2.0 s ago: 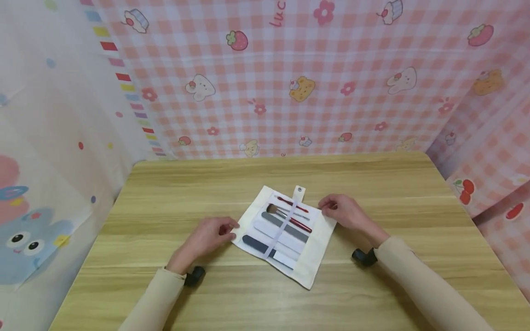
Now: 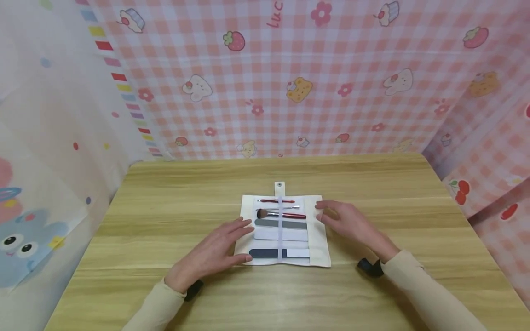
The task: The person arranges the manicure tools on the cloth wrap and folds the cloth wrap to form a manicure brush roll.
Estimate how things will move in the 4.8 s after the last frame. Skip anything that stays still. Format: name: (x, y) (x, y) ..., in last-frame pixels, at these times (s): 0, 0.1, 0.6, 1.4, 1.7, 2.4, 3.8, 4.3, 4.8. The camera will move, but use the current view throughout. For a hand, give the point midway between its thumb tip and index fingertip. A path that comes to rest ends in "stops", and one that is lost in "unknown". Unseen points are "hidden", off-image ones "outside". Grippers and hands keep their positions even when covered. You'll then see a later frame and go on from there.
white cloth roll-up wrap with manicure tools: (282, 230) (282, 230) (281, 230) (281, 228) (281, 223) (282, 220) (281, 213) stops
left hand: (252, 240) (254, 241) (253, 248) (247, 242) (248, 236) (247, 223) (246, 201) (247, 196) (250, 198)
right hand: (313, 210) (312, 215) (311, 241) (314, 239) (313, 233) (315, 223) (312, 200) (311, 196) (310, 197)

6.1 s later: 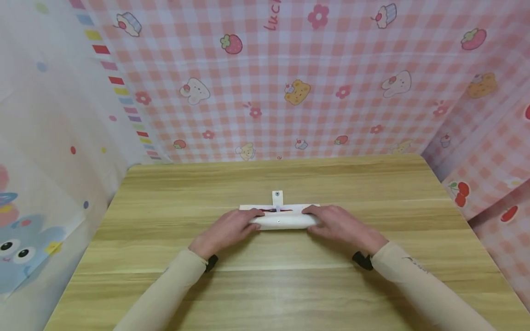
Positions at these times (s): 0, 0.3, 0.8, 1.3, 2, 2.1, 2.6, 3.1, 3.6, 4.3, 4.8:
left hand: (262, 218) (260, 213) (261, 205) (260, 206) (269, 220) stops
right hand: (302, 219) (301, 213) (299, 204) (298, 204) (298, 203) (297, 202) (280, 190) (277, 194) (275, 197) (276, 201) (277, 203)

